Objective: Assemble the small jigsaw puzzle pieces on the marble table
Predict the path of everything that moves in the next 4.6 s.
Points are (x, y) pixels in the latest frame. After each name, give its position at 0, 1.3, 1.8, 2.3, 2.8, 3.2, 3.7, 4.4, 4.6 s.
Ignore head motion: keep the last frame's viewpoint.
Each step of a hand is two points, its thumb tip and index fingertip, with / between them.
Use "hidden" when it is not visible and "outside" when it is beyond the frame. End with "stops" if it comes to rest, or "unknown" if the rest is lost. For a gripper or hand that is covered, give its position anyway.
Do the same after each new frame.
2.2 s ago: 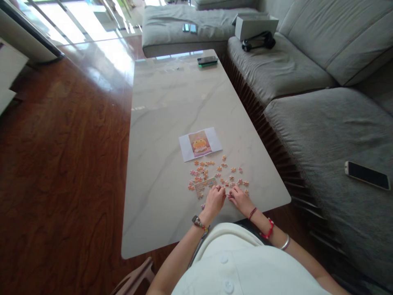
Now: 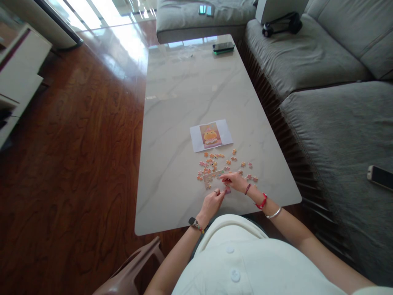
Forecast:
pink and orange jigsaw piece: (251, 166) (251, 166) (251, 166) (258, 171) (243, 173) (227, 180) (226, 184) stops
left hand: (223, 197)/(226, 193) (226, 195)/(226, 195) (227, 195)/(227, 193) (227, 196)/(227, 195) (221, 185)/(222, 181) (217, 188)/(220, 187) (221, 192)/(223, 190) (223, 186)/(224, 178) (221, 184)/(221, 175)
right hand: (227, 182)/(219, 179) (228, 185)/(221, 185) (227, 185)/(225, 186) (259, 173)/(256, 171) (244, 177)/(243, 173) (228, 182)/(227, 180) stops

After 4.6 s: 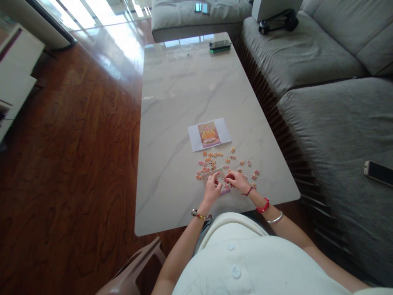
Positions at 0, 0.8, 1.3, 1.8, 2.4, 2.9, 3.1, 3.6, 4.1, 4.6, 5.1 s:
pink and orange jigsaw piece: (223, 180) (225, 181) (226, 180) (227, 181) (229, 184) (232, 183) (232, 183) (232, 183) (232, 183) hidden hidden
pink and cream jigsaw piece: hidden (257, 172) (257, 172) (257, 172) (257, 172) (257, 172) (256, 171) (256, 171) (253, 171) (233, 171) hidden
left hand: (220, 183)/(220, 173) (222, 184)/(221, 182) (224, 193)/(226, 187) (223, 195)/(228, 189) (223, 195)/(226, 190) (224, 195)/(226, 189) (224, 195)/(227, 188) (224, 195)/(227, 189) (224, 194)/(227, 189) (232, 183)/(234, 176) (230, 187)/(237, 180)
right hand: (227, 179)/(226, 180) (227, 183)/(224, 179) (228, 181)/(227, 181) (230, 182)/(227, 184) (232, 188)/(231, 189) (257, 174)/(254, 169) (259, 173)/(258, 173) (258, 175)/(255, 173) (254, 171)/(253, 171) (236, 175)/(234, 173) (251, 170)/(247, 168)

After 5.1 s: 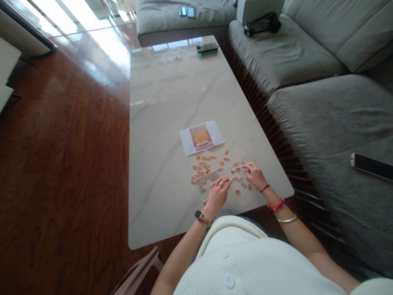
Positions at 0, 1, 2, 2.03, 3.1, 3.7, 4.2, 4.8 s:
small pink jigsaw piece: hidden (228, 185) (221, 184) (221, 184) (218, 187) (218, 179) (206, 148) (204, 149)
left hand: (225, 190)/(232, 182) (214, 200)/(219, 192) (212, 194)/(216, 186) (212, 194)/(216, 186) (219, 187)/(219, 187) (217, 183)/(217, 182) (208, 149)/(208, 151) (206, 150)/(206, 153)
right hand: (245, 171)/(241, 168) (231, 188)/(230, 186) (222, 185)/(222, 183) (222, 185)/(222, 183) (220, 188)/(221, 186) (221, 179)/(219, 178) (207, 148)/(208, 147) (205, 150)/(207, 148)

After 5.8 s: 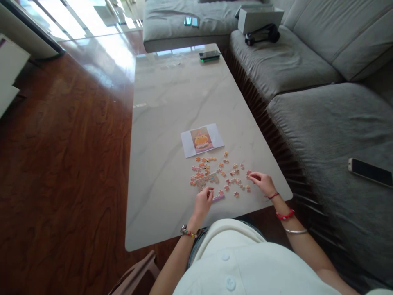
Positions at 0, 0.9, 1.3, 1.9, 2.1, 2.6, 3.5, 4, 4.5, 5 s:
pink patterned jigsaw piece: hidden (243, 186) (239, 184) (227, 178) (222, 183) (220, 190) (220, 189) (222, 191) (219, 190) (219, 150)
left hand: (213, 193)/(214, 191) (219, 201)/(222, 196) (218, 199)/(221, 195) (217, 198)/(220, 194) (217, 200)/(221, 194) (217, 201)/(222, 196) (218, 204)/(223, 195) (219, 204)/(224, 194) (217, 192)/(220, 191) (192, 155)/(195, 152)
right hand: (249, 178)/(248, 177) (250, 191)/(247, 184) (241, 189)/(239, 184) (227, 181)/(227, 178) (223, 184)/(222, 183) (221, 188)/(220, 190) (222, 190)/(222, 191) (224, 197)/(221, 191) (223, 195)/(219, 191) (219, 151)/(219, 154)

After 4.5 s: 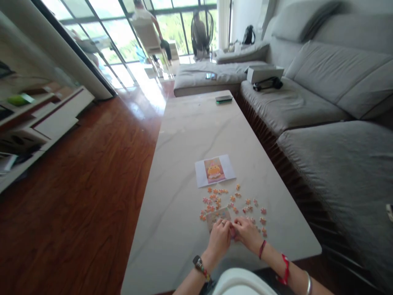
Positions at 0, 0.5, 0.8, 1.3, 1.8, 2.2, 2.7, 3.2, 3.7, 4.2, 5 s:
pink patterned jigsaw piece: (232, 227) (233, 181) (232, 201) (234, 219) (234, 220) (238, 211) (239, 221) (235, 207) (232, 212) (236, 214) hidden
left hand: (230, 229)/(233, 229) (207, 185)/(210, 182) (218, 207)/(220, 203) (232, 238)/(235, 227) (231, 239)/(235, 229) (232, 236)/(236, 227) (225, 225)/(227, 221) (222, 224)/(226, 219) (227, 230)/(232, 219) (224, 231)/(231, 219) (230, 238)/(236, 229)
right hand: (236, 235)/(232, 229) (233, 183)/(233, 186) (235, 205)/(234, 205) (235, 219)/(235, 219) (236, 222)/(236, 224) (241, 213)/(240, 214) (242, 225)/(239, 227) (239, 209)/(237, 208) (235, 215)/(230, 215) (238, 214)/(235, 215) (266, 210)/(264, 209)

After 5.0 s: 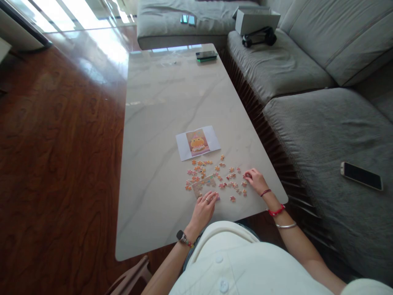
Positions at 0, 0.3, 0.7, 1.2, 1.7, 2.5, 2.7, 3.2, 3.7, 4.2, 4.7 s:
pink and orange jigsaw piece: (244, 176) (241, 177) (217, 188) (216, 186) (216, 187) (218, 187) (217, 187) hidden hidden hidden hidden
orange jigsaw piece: hidden hidden hidden hidden hidden hidden hidden hidden (248, 180) (222, 160) (226, 165)
left hand: (213, 205)/(219, 196) (214, 204)/(219, 197) (213, 206)/(218, 197) (215, 203)/(219, 193) (214, 202)/(217, 192) (213, 199)/(218, 189) (211, 197)/(216, 186) (209, 197)/(215, 188) (196, 195)/(200, 186) (193, 181)/(196, 173) (194, 183)/(197, 176)
right hand: (246, 178)/(245, 177) (242, 178)/(243, 178) (218, 190)/(215, 188) (218, 187)/(216, 187) (217, 187)/(216, 189) (220, 190)/(218, 188) (217, 189)/(216, 188) (236, 181)/(239, 183) (249, 179)/(251, 180) (223, 163)/(222, 164) (227, 166)/(226, 167)

